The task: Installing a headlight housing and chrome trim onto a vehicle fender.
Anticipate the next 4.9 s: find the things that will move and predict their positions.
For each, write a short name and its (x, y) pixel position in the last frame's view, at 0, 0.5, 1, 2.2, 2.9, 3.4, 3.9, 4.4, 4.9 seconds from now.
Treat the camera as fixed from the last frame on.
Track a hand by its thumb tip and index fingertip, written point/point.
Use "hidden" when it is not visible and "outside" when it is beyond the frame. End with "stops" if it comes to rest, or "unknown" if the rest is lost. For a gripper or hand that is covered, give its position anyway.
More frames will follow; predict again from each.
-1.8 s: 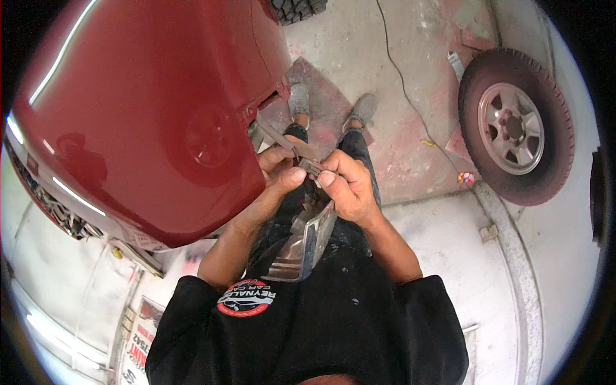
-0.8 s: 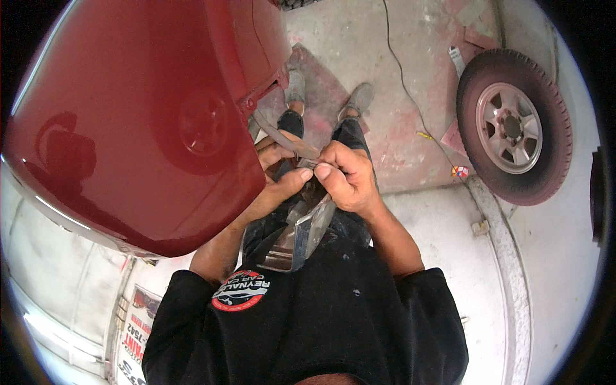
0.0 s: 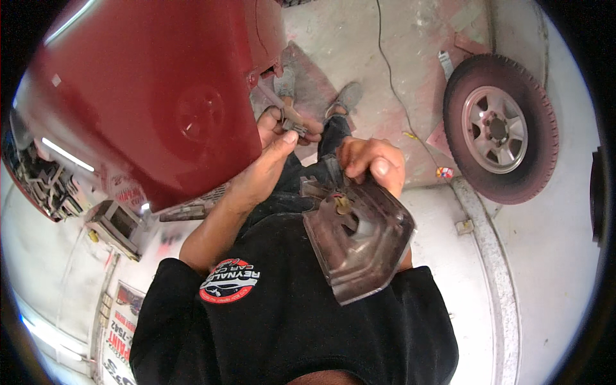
chrome corner light housing: (358, 236) (437, 319) (443, 343) (434, 325) (429, 323) (435, 328) (446, 305) (448, 300) (452, 307)
gray wiring cable with plug: (295, 126) (282, 105) (274, 171) stops
left hand: (294, 133)/(304, 116) (293, 112)/(301, 100) (372, 331)/(417, 340) (405, 361)/(442, 319) (393, 364)/(440, 326) (382, 380)/(438, 341) (389, 375)/(434, 364) (393, 344)/(428, 365) (386, 354)/(421, 369)
right hand: (379, 166)/(352, 172) (491, 238)/(453, 284) (493, 291)/(458, 327) (449, 289)/(445, 250) (483, 278)/(467, 253) (486, 280)/(472, 262) (476, 243)/(469, 193) (482, 231)/(463, 195) (495, 208)/(461, 207)

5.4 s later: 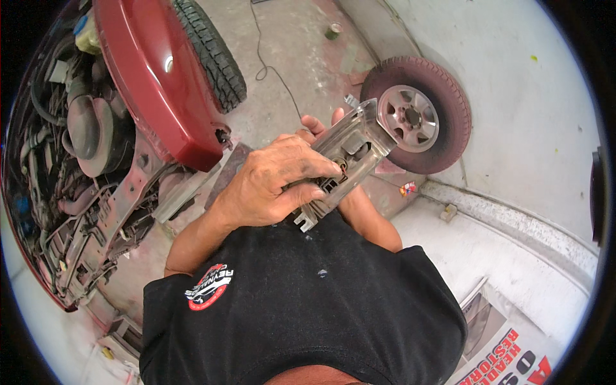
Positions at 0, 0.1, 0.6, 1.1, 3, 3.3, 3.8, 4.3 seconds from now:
chrome corner light housing: (348, 159) (347, 157) (342, 146) (355, 153) (324, 148) (346, 136) (323, 149) (296, 144)
gray wiring cable with plug: (224, 139) (224, 139) (224, 139) (224, 139) hidden hidden hidden (222, 155)
left hand: (313, 194)/(335, 173) (312, 187)/(332, 166) (286, 141)/(299, 116) (307, 140)/(318, 125) (276, 136)/(284, 124) (304, 119)/(312, 113) (278, 140)/(282, 133) (227, 153)/(225, 155)
right hand: (341, 121)/(301, 122) (344, 125)/(305, 121) (359, 124)/(316, 110) (359, 114)/(335, 124) (317, 128)/(303, 143) (316, 118)/(299, 132) (299, 136)/(289, 152) (272, 136)/(270, 149)

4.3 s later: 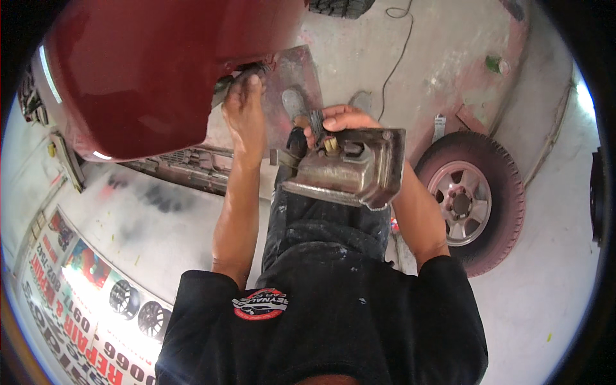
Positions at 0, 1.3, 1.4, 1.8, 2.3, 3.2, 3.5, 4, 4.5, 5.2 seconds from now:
chrome corner light housing: (343, 167) (327, 161) (326, 166) (330, 171) (329, 180) (310, 221) (303, 229) (304, 216) stops
gray wiring cable with plug: (252, 71) (282, 98) (284, 102) (289, 106) (288, 115) (279, 134) (274, 139) stops
left hand: (256, 79)/(255, 75) (270, 91)/(277, 84) (272, 98)/(276, 90) (278, 106)/(284, 95) (278, 114)/(285, 102) (258, 126)/(267, 115) (254, 129)/(267, 118) (252, 133)/(263, 121) (258, 134)/(267, 120) (258, 130)/(263, 120)
right hand: (328, 125)/(310, 131) (306, 123)/(285, 128) (304, 126)/(284, 131) (308, 127)/(289, 137) (310, 133)/(291, 136) (301, 172)/(282, 170) (295, 190)/(279, 179) (292, 170)/(277, 164) (294, 167)/(273, 160) (295, 163)/(273, 168)

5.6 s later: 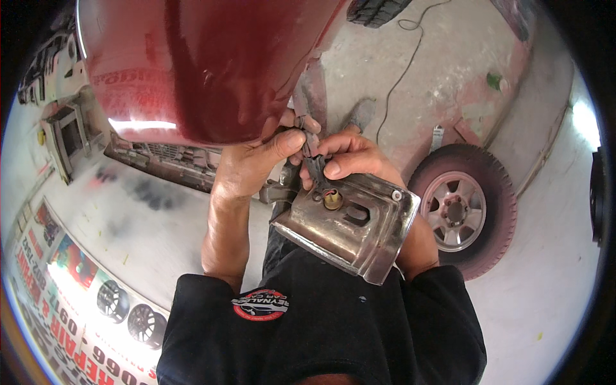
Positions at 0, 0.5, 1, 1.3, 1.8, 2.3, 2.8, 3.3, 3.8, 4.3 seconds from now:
chrome corner light housing: (344, 225) (348, 221) (345, 218) (339, 217) (348, 213) (347, 212) (348, 207) (352, 203) (373, 193) (372, 210)
gray wiring cable with plug: (308, 144) (309, 144) (305, 141) (299, 137) (312, 127) (302, 128) (311, 124) (310, 125) (304, 122) (315, 130)
left hand: (297, 137)/(305, 122) (298, 140)/(303, 124) (292, 139)/(302, 120) (295, 144)/(302, 124) (317, 171)/(303, 114) (314, 166)/(296, 107) (312, 154)/(308, 105) (303, 137)/(301, 105) (302, 140)/(297, 109) (290, 104)/(311, 121)
right hand: (332, 170)/(309, 168) (334, 168)/(303, 166) (326, 162)/(306, 161) (319, 160)/(301, 159) (327, 151)/(310, 158) (325, 140)/(304, 148) (331, 143)/(323, 151) (327, 140)/(315, 149) (375, 130)/(326, 133) (405, 156)/(342, 144)

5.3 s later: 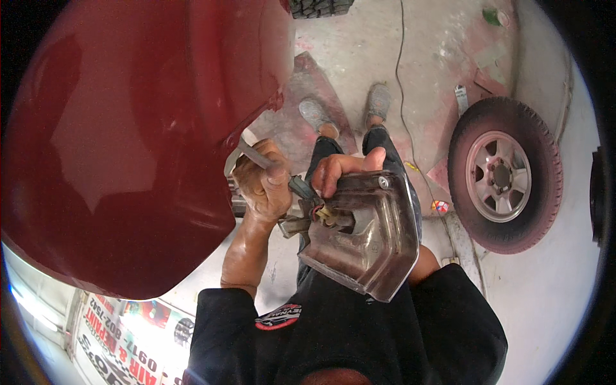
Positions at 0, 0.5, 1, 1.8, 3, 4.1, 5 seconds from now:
chrome corner light housing: (359, 233) (356, 210) (357, 207) (354, 198) (336, 241) (307, 221) (345, 206)
gray wiring cable with plug: (286, 179) (283, 161) (281, 156) (278, 154) (281, 165) (280, 172) (298, 160)
left hand: (276, 161)/(281, 176) (280, 147)/(277, 161) (264, 154)/(289, 144) (299, 181)/(275, 136) (258, 177)/(282, 135) (286, 189)/(284, 143) (285, 158)/(297, 151)
right hand: (384, 148)/(331, 196) (374, 141)/(319, 185) (359, 148)/(325, 186) (356, 134)/(322, 179) (373, 152)/(318, 190) (383, 131)/(344, 154) (412, 143)/(365, 167)

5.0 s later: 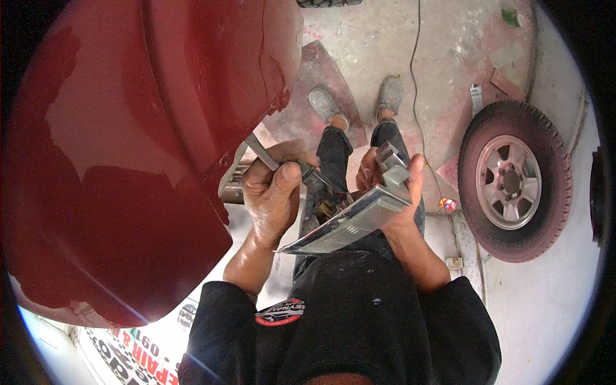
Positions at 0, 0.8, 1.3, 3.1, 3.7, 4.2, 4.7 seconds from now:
chrome corner light housing: (350, 214) (372, 222) (369, 224) (360, 198) (366, 194) (349, 206) (378, 222)
gray wiring cable with plug: (303, 170) (301, 180) (296, 186) (296, 172) (300, 169) (292, 178) (289, 179)
left hand: (289, 169)/(303, 160) (292, 186)/(301, 163) (294, 181)/(295, 181) (307, 185)/(301, 155) (304, 177)/(306, 157) (318, 198)/(320, 163) (322, 200)/(317, 176)
right hand: (425, 153)/(374, 175) (433, 173)/(397, 191) (425, 175)/(398, 197) (393, 127)/(372, 152) (384, 106)/(363, 133) (356, 135)/(325, 157) (387, 116)/(351, 134)

